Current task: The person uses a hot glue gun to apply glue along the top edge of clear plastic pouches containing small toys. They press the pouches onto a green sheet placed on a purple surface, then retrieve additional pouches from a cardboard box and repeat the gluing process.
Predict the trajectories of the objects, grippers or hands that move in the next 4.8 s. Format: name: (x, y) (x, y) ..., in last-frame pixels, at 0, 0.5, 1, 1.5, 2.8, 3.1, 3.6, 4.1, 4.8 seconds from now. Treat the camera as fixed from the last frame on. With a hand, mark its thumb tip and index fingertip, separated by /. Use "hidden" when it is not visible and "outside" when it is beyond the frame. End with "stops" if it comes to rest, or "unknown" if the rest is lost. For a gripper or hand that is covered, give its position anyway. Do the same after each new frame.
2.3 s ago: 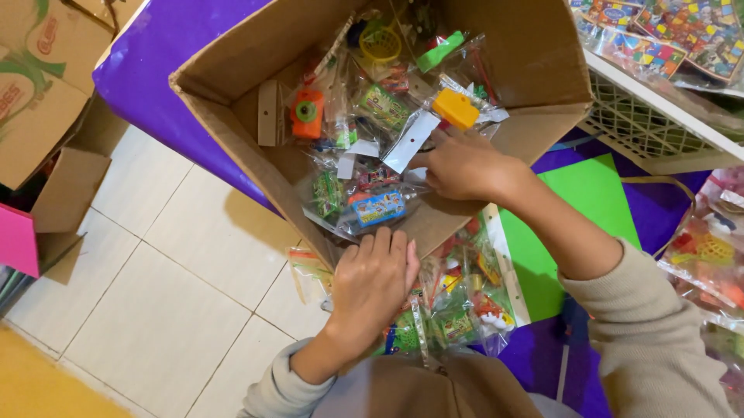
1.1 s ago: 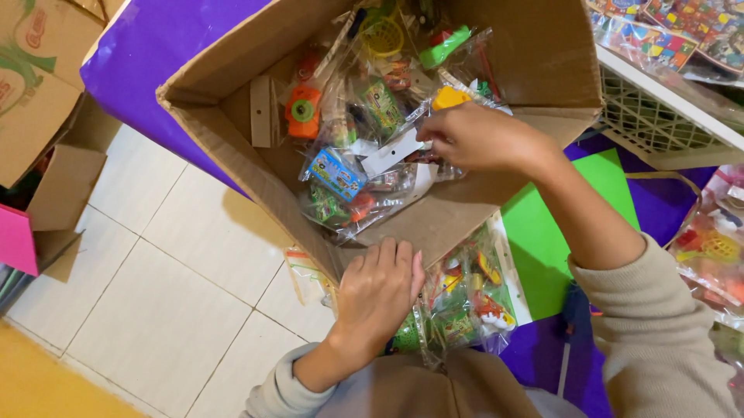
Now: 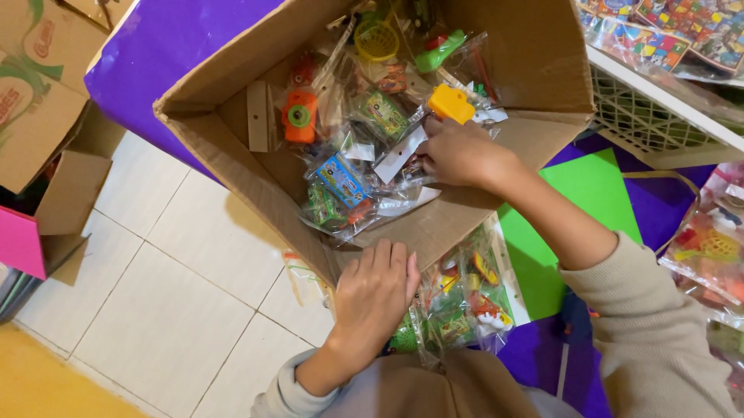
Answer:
open cardboard box: (372, 116) (370, 112) (366, 103) (356, 76) (314, 72) stops
clear pouch of tiny toys: hidden (432, 142) (436, 142) (468, 158) (494, 305) (492, 301) (495, 296) (504, 295) (525, 286)
left hand: (411, 253)/(396, 269) (410, 252)/(394, 268) (409, 244)/(390, 262) (393, 212)/(377, 223) (497, 303)/(492, 276) (494, 295)/(487, 271) (497, 283)/(489, 252) (508, 280)/(501, 245) (528, 272)/(533, 256)
right hand: (424, 161)/(422, 159) (444, 146)/(426, 111) (447, 131)/(445, 119) (472, 155)/(478, 136) (527, 294)/(521, 269) (514, 297)/(509, 263) (528, 292)/(528, 279) (545, 304)/(533, 280) (558, 290)/(554, 278)

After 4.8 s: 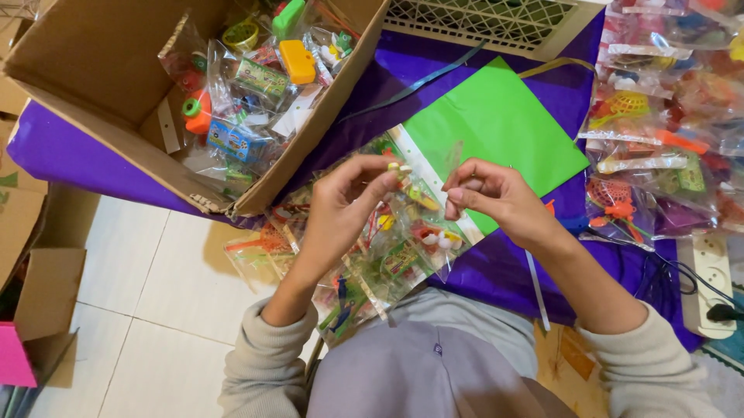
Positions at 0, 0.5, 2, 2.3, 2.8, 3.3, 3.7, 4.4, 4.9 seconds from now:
clear pouch of tiny toys: (416, 195) (420, 192) (393, 201) (389, 203) (400, 212) (405, 215) stops
blue hot glue gun: (546, 218) (546, 218) (536, 215) (541, 221) (523, 219) (514, 218) (510, 217) stops
left hand: (397, 173)/(399, 162) (407, 174)/(411, 164) (370, 164)/(380, 150) (375, 170)/(375, 155) (396, 179)/(388, 169) (402, 181)/(398, 167) stops
right hand: (452, 194)/(448, 187) (459, 186)/(451, 180) (560, 240)/(549, 205) (557, 239)/(552, 210) (512, 232)/(521, 228) (506, 232)/(515, 231) (501, 234)/(513, 228) stops

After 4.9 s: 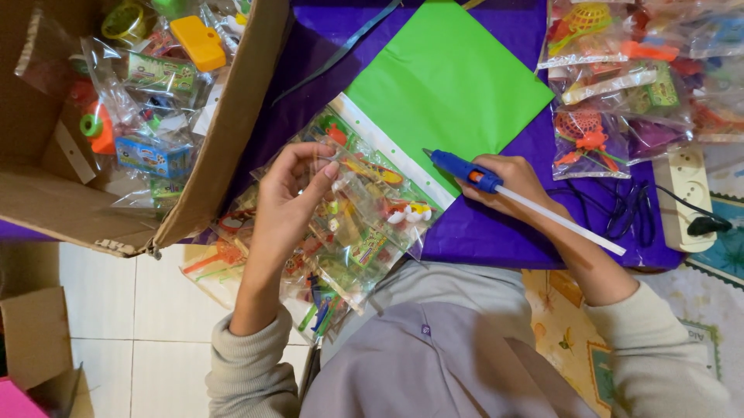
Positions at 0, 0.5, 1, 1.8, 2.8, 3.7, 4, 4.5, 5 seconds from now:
clear pouch of tiny toys: (350, 203) (350, 203) (350, 204) (353, 203) (350, 195) (408, 183) stops
blue hot glue gun: (466, 171) (467, 173) (469, 173) (469, 173) (462, 151) (496, 135) (481, 142) (465, 157) (488, 149)
left hand: (335, 168)/(330, 149) (336, 168)/(331, 149) (336, 169)/(332, 150) (340, 168)/(337, 149) (349, 161)/(348, 148) (422, 162)/(423, 156) (400, 157)/(407, 148) (389, 163)/(408, 146) (399, 153)/(412, 144)
right hand: (463, 189)/(471, 178) (464, 190)/(472, 178) (465, 192)/(474, 181) (466, 190)/(483, 185) (450, 171)/(479, 179) (452, 170)/(469, 161) (448, 170)/(459, 165) stops

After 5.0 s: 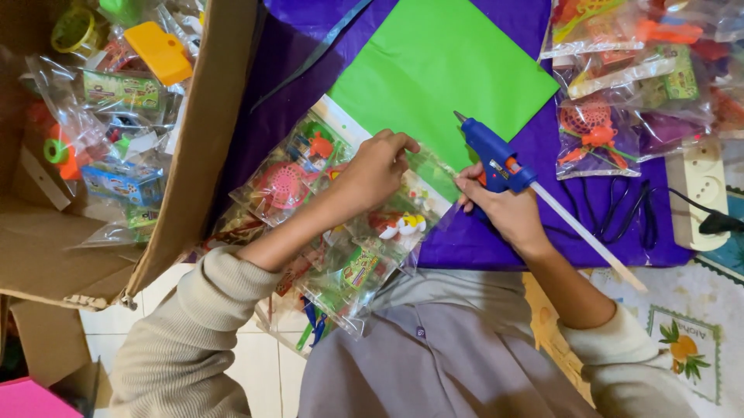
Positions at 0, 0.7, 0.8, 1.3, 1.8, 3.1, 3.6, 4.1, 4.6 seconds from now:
clear pouch of tiny toys: (405, 195) (403, 196) (403, 195) (403, 197) (407, 197) (410, 197) (406, 193) (391, 188) (382, 186)
blue hot glue gun: (495, 154) (480, 166) (478, 165) (470, 169) (483, 161) (476, 165) (474, 163) (477, 135) (515, 166)
left hand: (400, 163)/(413, 153) (394, 175)/(415, 156) (394, 177)/(415, 157) (393, 182)/(411, 156) (395, 176)/(410, 156) (411, 193)/(419, 167) (418, 190)/(416, 164) (445, 188)/(416, 160) (415, 169)/(403, 177)
right hand: (456, 182)/(462, 177) (454, 185)/(459, 177) (456, 185)/(461, 177) (455, 185)/(462, 178) (458, 183)/(460, 176) (461, 181)/(466, 175) (462, 183)/(470, 175) (437, 171)/(442, 157) (491, 180)/(491, 193)

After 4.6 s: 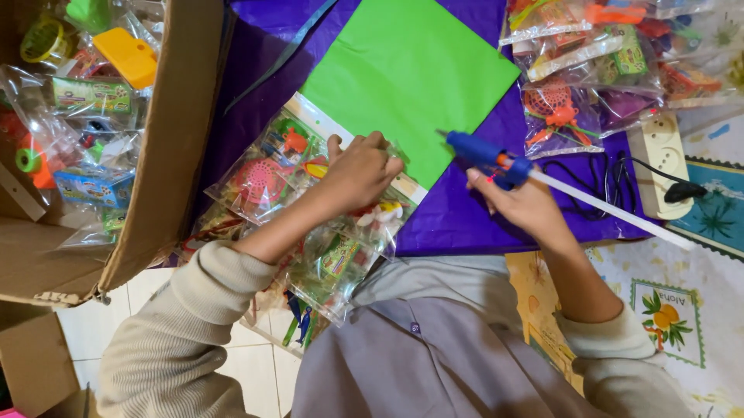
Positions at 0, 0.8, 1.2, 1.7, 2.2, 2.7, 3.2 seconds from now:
blue hot glue gun: (489, 159) (445, 173) (444, 173) (445, 175) (447, 176) (448, 177) (460, 169)
right hand: (469, 174)/(470, 187) (438, 189)/(452, 189) (437, 187)/(450, 189) (439, 188)/(455, 193) (441, 188)/(460, 197) (444, 190)/(462, 197) (452, 181)/(465, 184)

